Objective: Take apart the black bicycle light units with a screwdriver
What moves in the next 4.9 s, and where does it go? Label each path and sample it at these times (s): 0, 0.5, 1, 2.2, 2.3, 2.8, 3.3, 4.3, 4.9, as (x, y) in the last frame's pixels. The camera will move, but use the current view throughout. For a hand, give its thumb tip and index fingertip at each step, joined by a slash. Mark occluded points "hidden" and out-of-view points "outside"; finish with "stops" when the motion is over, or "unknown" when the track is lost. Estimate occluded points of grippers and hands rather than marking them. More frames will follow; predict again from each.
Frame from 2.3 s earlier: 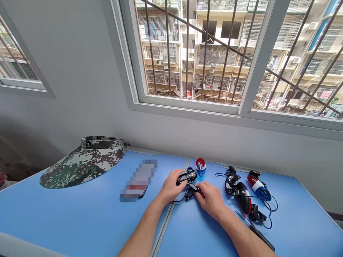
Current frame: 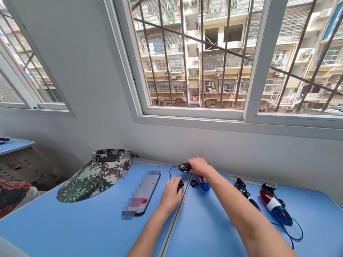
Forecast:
black bicycle light base with wired switch: (186, 168) (183, 170) (183, 172) (191, 174) (191, 177) (199, 190) stops
black bicycle light unit with wired switch: (252, 204) (252, 204) (252, 204) (252, 204) (252, 204) (252, 204) (265, 223) outside outside
red, white and blue bicycle light: (254, 204) (254, 204) (254, 204) (254, 204) (254, 204) (254, 204) (282, 240) outside outside
left hand: (142, 187)/(146, 178) (143, 186)/(146, 180) (145, 185)/(146, 178) (150, 180)/(153, 173) (150, 179)/(152, 170) (195, 214)/(193, 191) (200, 197)/(202, 185) (249, 242)/(245, 211) (198, 196)/(201, 185)
right hand: (150, 170)/(151, 164) (150, 173)/(150, 167) (154, 173)/(149, 168) (168, 166)/(161, 157) (183, 161)/(176, 153) (267, 229)/(253, 210) (210, 227)/(213, 195) outside/(275, 224) (249, 201)/(243, 185)

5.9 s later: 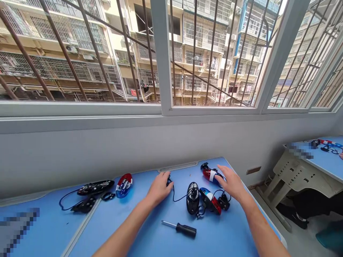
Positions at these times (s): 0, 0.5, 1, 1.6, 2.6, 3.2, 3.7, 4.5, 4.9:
black bicycle light unit with wired switch: (193, 198) (196, 196) (194, 193) (181, 197) (179, 197) (178, 196) (170, 193) (175, 194) (175, 194)
red, white and blue bicycle light: (210, 201) (211, 197) (209, 193) stops
black-handled screwdriver: (180, 228) (180, 228) (180, 228) (180, 228) (180, 228) (180, 228) (177, 220) (175, 186) (156, 187)
small black mounting clamp: (200, 212) hidden hidden (175, 195) (176, 196) (172, 194) (164, 192) (168, 193) (166, 191)
left hand: (133, 181)/(135, 175) (126, 193)/(126, 194) (113, 209)/(119, 208) (135, 211)/(139, 207) (49, 255)/outside (132, 217)/(139, 201) (124, 214)/(130, 193) (129, 213)/(135, 195) (131, 213)/(135, 200)
right hand: (179, 176)/(177, 166) (174, 198)/(169, 189) (152, 193)/(149, 188) (144, 197)/(137, 192) (143, 209)/(141, 198) (142, 207)/(137, 194) (155, 227)/(148, 216) (147, 183)/(151, 180) (131, 192)/(131, 188)

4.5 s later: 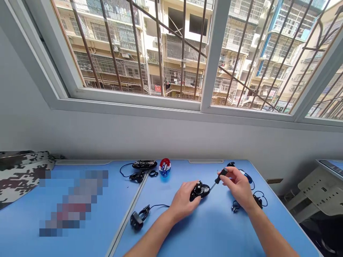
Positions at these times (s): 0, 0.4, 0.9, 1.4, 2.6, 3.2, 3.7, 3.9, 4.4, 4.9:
black-handled screwdriver: (218, 180) (205, 177) (206, 178) (203, 181) (202, 183) (203, 183) (202, 179) stops
left hand: (159, 197)/(164, 183) (162, 198)/(164, 188) (163, 204)/(168, 188) (165, 198)/(171, 190) (165, 195)/(171, 192) (165, 195)/(172, 191) (165, 194)/(169, 196) stops
right hand: (183, 174)/(183, 172) (169, 178)/(169, 175) (174, 182)/(174, 170) (173, 184)/(172, 174) (172, 186)/(171, 178) (172, 186)/(171, 178) (169, 182)/(170, 173) (170, 180)/(169, 172) (169, 179)/(168, 173) (169, 181)/(165, 169)

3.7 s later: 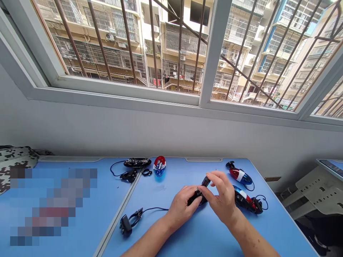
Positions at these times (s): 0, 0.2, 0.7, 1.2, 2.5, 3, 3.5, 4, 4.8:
right hand: (166, 185)/(168, 175) (168, 182)/(167, 175) (167, 182)/(166, 176) (167, 184)/(162, 171) (168, 182)/(168, 171) (168, 188)/(165, 181) (167, 190)/(164, 181) (165, 188)/(165, 174) (166, 188)/(164, 178)

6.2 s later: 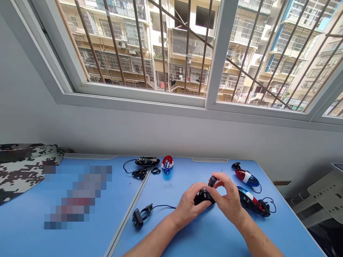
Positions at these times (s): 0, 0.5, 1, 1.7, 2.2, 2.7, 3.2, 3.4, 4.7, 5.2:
black bicycle light unit with wired switch: (204, 197) (205, 200) (205, 199) (205, 199) (206, 200) (208, 204) (208, 204) (200, 201) stops
black-handled screwdriver: (211, 183) (212, 184) (213, 186) (211, 187) (217, 185) (225, 200) (224, 206) (223, 206) hidden hidden
small black mounting clamp: (204, 193) (205, 195) (205, 195) (204, 195) (205, 195) (202, 191) (198, 185) (194, 183) (191, 186) (193, 187)
left hand: (171, 201)/(174, 189) (170, 198)/(173, 195) (170, 198)/(175, 190) (169, 197)/(174, 193) (168, 199)/(174, 190) (167, 192)/(170, 182) (162, 187)/(165, 178) (161, 184)/(161, 176) (155, 181)/(156, 178) (158, 180)/(157, 181)
right hand: (172, 185)/(173, 176) (175, 188)/(174, 173) (175, 187)/(172, 177) (174, 188)/(171, 178) (178, 187)/(178, 174) (182, 187)/(178, 177) (182, 192)/(175, 183) (181, 193)/(175, 185) (166, 190)/(160, 181) (162, 193)/(156, 182)

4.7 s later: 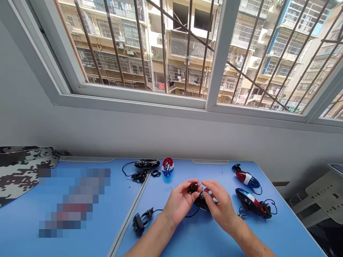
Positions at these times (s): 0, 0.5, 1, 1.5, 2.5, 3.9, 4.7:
black bicycle light unit with wired switch: (202, 201) (202, 201) (202, 201) (202, 201) (202, 201) (213, 204) (208, 201)
small black mounting clamp: (193, 188) (195, 189) (199, 191) (202, 191) (157, 181) stops
left hand: (156, 183)/(157, 181) (159, 183)/(159, 184) (165, 183)/(161, 189) (166, 194)/(166, 191) (148, 224)/(151, 214) unknown
right hand: (168, 192)/(162, 183) (164, 196)/(158, 184) (167, 193)/(160, 189) (166, 194)/(161, 190) (116, 185)/(118, 185) (175, 192)/(170, 196) (177, 196)/(170, 200)

